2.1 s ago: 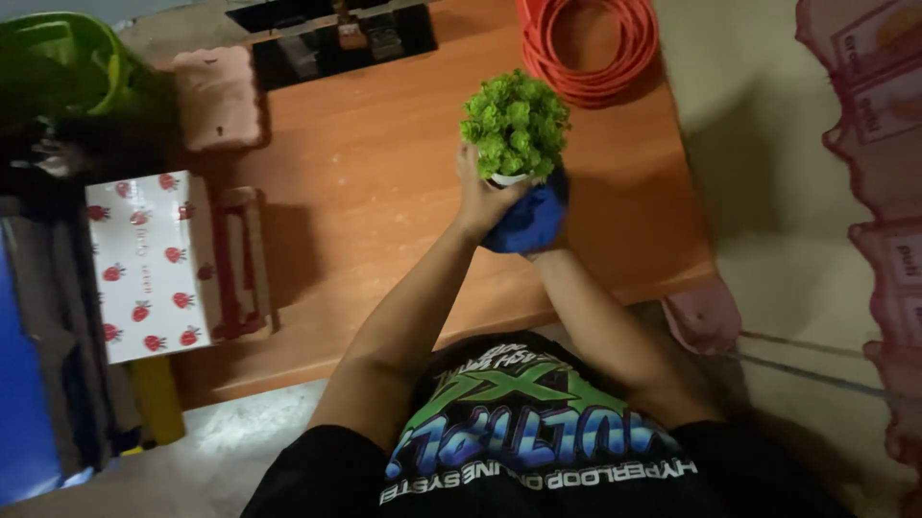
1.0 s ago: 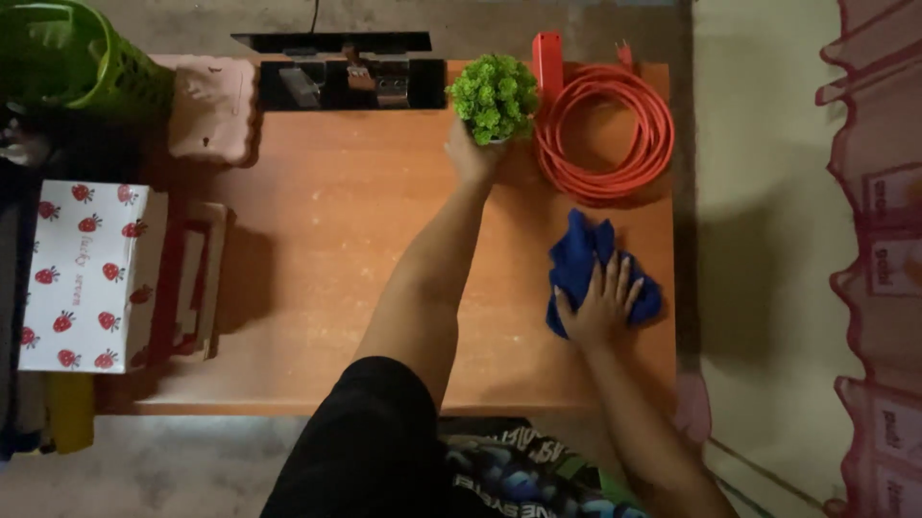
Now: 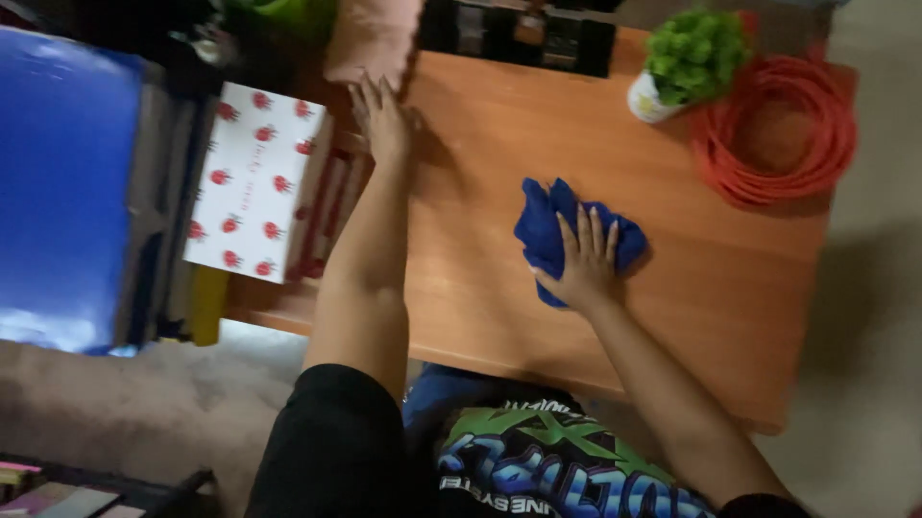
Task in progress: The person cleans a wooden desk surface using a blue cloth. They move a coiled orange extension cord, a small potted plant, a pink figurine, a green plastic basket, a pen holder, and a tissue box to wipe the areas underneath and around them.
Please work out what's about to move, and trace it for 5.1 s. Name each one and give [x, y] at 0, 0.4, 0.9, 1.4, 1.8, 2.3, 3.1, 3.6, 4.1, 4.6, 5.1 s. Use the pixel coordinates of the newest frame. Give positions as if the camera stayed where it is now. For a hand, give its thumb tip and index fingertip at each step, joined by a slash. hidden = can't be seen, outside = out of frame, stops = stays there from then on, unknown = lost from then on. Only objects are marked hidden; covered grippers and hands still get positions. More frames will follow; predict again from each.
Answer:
blue cloth: [576, 240] [545, 222] [544, 220] [546, 220] [584, 234] [645, 239] [516, 280] [510, 227] [575, 222] [593, 231] [566, 277]
pink scalloped mirror: [373, 40] [373, 40] [370, 43] [373, 69] [434, 180] [525, 270] [509, 268] [509, 268] [509, 268] [509, 268] [526, 284]
left hand: [407, 111]/[384, 79] [420, 110]/[375, 62] [397, 73]/[378, 62] [401, 100]/[391, 61] [477, 206]/[471, 173] [552, 280]/[551, 262] [468, 277]/[465, 252] [480, 292]/[473, 254] [502, 299]/[486, 251] [500, 283]/[494, 238] [517, 292]/[516, 256]
right hand: [535, 269]/[565, 216] [504, 248]/[535, 194] [505, 247]/[530, 194] [507, 249]/[537, 197] [550, 257]/[567, 215] [638, 239]/[657, 224] [503, 312]/[483, 273] [467, 237]/[482, 195] [535, 208]/[573, 188] [581, 230]/[602, 205] [558, 278]/[587, 263]

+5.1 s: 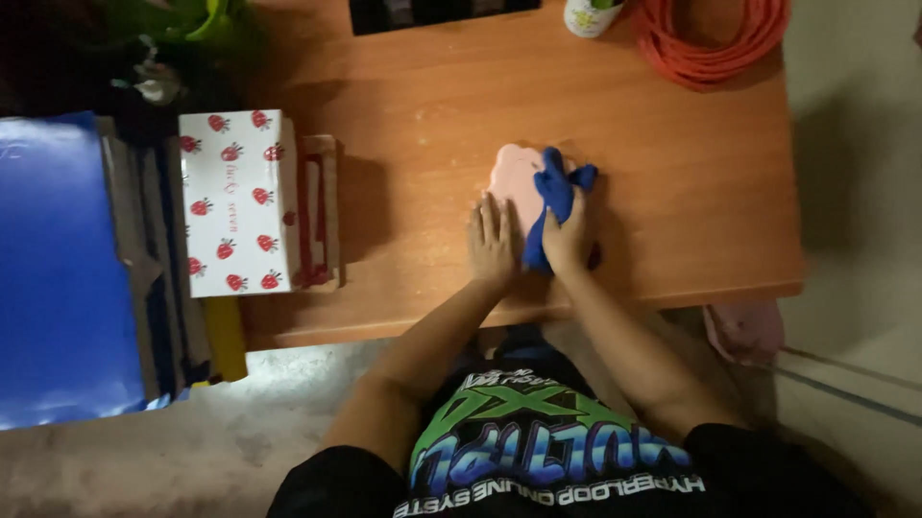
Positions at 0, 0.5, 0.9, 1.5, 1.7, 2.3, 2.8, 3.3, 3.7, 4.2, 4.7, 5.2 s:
small green plant in white pot: [592, 13] [592, 13] [592, 13] [592, 13] [592, 13] [592, 13] [592, 13] [592, 13] [592, 13] [592, 13] outside outside
blue cloth: [559, 206] [564, 207] [564, 179] [539, 173] [507, 211] [523, 226] [513, 204] [607, 145] [575, 187] [725, 127] [716, 130] [716, 128]
pink scalloped mirror: [521, 199] [532, 199] [544, 223] [517, 225] [533, 229] [528, 217] [526, 211] [547, 162] [534, 140] [548, 108] [546, 126] [546, 126]
left hand: [517, 235]/[506, 199] [503, 208]/[515, 188] [529, 241]/[525, 234] [496, 259]/[499, 240] [497, 259]/[499, 232] [497, 264]/[500, 236] [508, 246]/[511, 230] [525, 205]/[570, 176] [544, 184]/[560, 143] [561, 149]/[565, 117] [625, 7]/outside [611, 7]/outside
right hand: [552, 208]/[575, 185] [553, 179]/[573, 189] [561, 160]/[574, 152] [512, 183]/[522, 149] [489, 238]/[473, 198] [505, 255]/[496, 211] [497, 225]/[485, 185] [588, 141]/[596, 99] [564, 177]/[580, 176] [669, 156]/[706, 112] [667, 162]/[696, 118] [667, 161]/[693, 117]

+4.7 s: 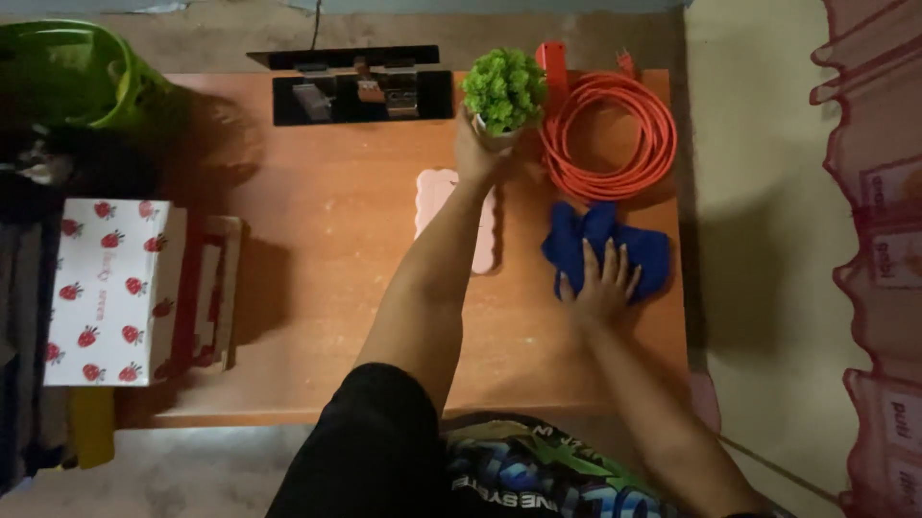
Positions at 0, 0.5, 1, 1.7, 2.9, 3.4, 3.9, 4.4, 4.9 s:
small green plant in white pot: [503, 95] [498, 93] [468, 132] [450, 210] [484, 130] stops
blue cloth: [605, 252] [606, 244] [601, 261] [602, 272] [592, 260] [582, 248] [573, 241] [515, 235] [516, 228]
pink scalloped mirror: [457, 220] [457, 220] [457, 220] [457, 220] [488, 166] [489, 157] stops
left hand: [525, 132]/[472, 94] [518, 127]/[486, 98] [485, 172]/[452, 131] [482, 282]/[415, 222] [492, 210]/[451, 160] [409, 163]/[406, 117] [407, 116]/[413, 95] [400, 127]/[413, 98] [435, 165]/[431, 133]
right hand: [563, 274]/[586, 240] [562, 274]/[583, 239] [565, 274]/[588, 242] [569, 274]/[590, 241] [561, 274]/[581, 241] [562, 274]/[583, 238] [563, 270]/[586, 238] [515, 275]/[517, 238] [511, 260]/[515, 223]

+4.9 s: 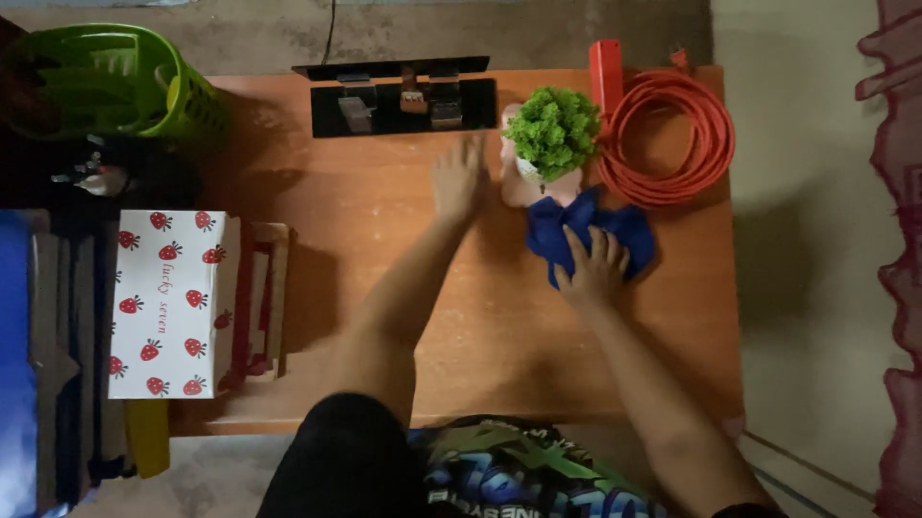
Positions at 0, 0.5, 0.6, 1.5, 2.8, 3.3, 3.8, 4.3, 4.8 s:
small green plant in white pot: [550, 135] [553, 127] [554, 117] [562, 109] stops
blue cloth: [589, 239] [596, 223] [594, 223] [449, 265] [330, 212] stops
pink scalloped mirror: [540, 160] [543, 153] [546, 145] [544, 138] stops
green plastic basket: [109, 86] [109, 86] [109, 86] [109, 86] [109, 86] [131, 82] [109, 60] [248, 167] [414, 315]
left hand: [479, 167]/[478, 134] [512, 194]/[522, 179] [516, 185]/[521, 172] [386, 272]/[367, 253] [212, 221]/[168, 181] [207, 232]/[167, 191] [201, 229]/[160, 194] [112, 234]/[60, 199] [334, 295]/[338, 278]
right hand: [558, 264]/[564, 227] [560, 246]/[571, 209] [559, 250]/[569, 212] [455, 310]/[423, 282] [179, 85]/[229, 70] [224, 67]/[228, 76] outside/[186, 7] [387, 155]/[381, 150] [476, 317]/[497, 294]

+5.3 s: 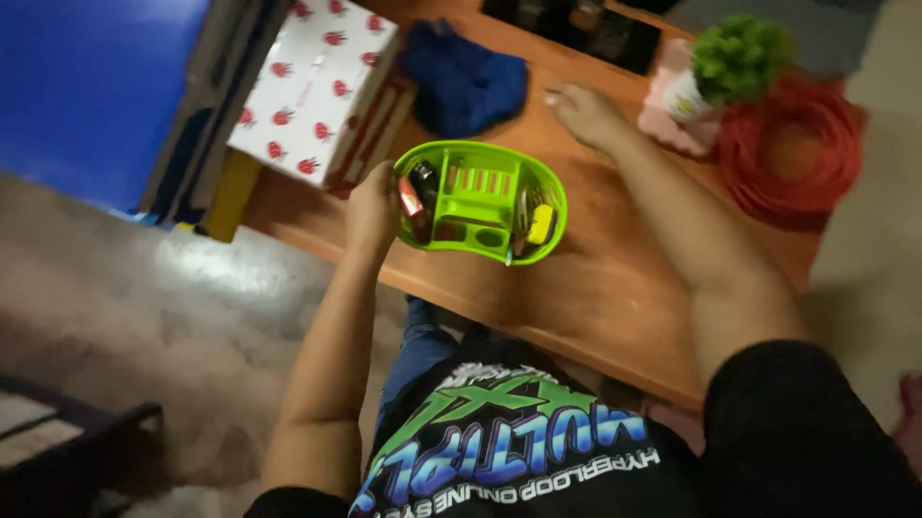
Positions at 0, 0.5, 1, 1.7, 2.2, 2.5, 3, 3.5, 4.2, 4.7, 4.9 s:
blue cloth: [462, 81] [467, 85] [580, 175] [529, 206] [546, 201] [527, 198] [542, 194] [631, 179] [604, 275] [609, 274] [529, 267]
green plastic basket: [477, 203] [440, 216] [469, 211] [501, 242] [512, 241] [517, 238] [515, 246] [523, 238] [531, 231] [528, 227] [535, 197]
left hand: [391, 184]/[393, 168] [354, 206]/[349, 185] [394, 166]/[399, 153] [448, 180]/[450, 170] [453, 185]/[455, 175] [451, 186]/[452, 175] [457, 188]/[461, 178] [454, 188]/[461, 181] [458, 184]/[463, 172] [461, 175]/[467, 169] [461, 182]/[452, 167]
right hand: [553, 104]/[550, 93] [469, 120]/[468, 81] [610, 166]/[596, 163] [518, 207]/[521, 199] [526, 207]/[533, 174] [522, 202]/[520, 165] [534, 217]/[529, 173] [648, 186]/[669, 176] [621, 275]/[602, 268] [585, 244]/[573, 243] [536, 254]/[524, 253]

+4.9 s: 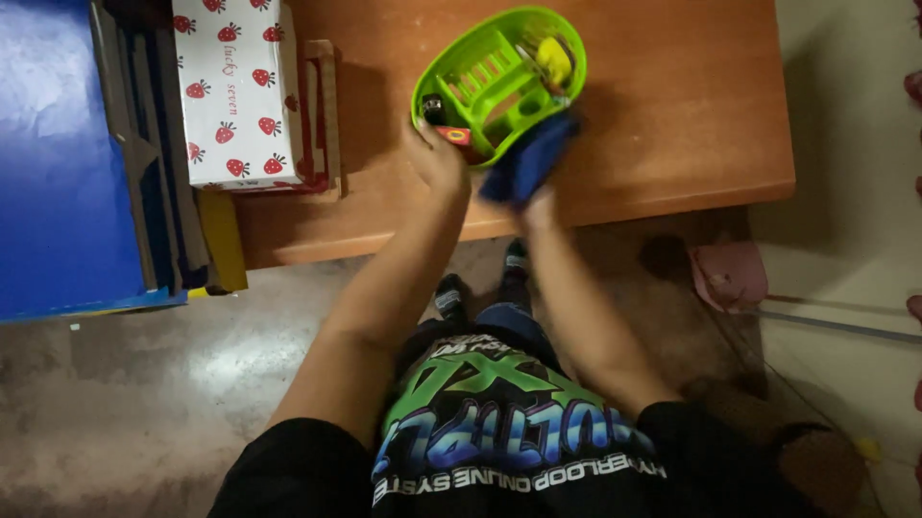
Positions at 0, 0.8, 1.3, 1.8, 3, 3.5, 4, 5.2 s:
blue cloth: [529, 160] [491, 191] [491, 187] [565, 179] [564, 63] [584, 42] [507, 99] [751, 106]
green plastic basket: [498, 86] [502, 90] [512, 88] [510, 80] [526, 119] [520, 113] [518, 166] [708, 86]
left hand: [424, 114]/[408, 106] [460, 138]/[443, 129] [452, 127]/[443, 123] [448, 117]/[429, 102] [446, 108]/[443, 97] [513, 143]/[499, 104] [473, 158]/[462, 91] [726, 71]/outside
right hand: [528, 143]/[516, 152] [481, 215]/[477, 200] [469, 174]/[474, 159] [519, 217]/[527, 197] [591, 45]/[592, 48] [616, 12]/outside [497, 84]/[497, 73] [752, 97]/[785, 73]

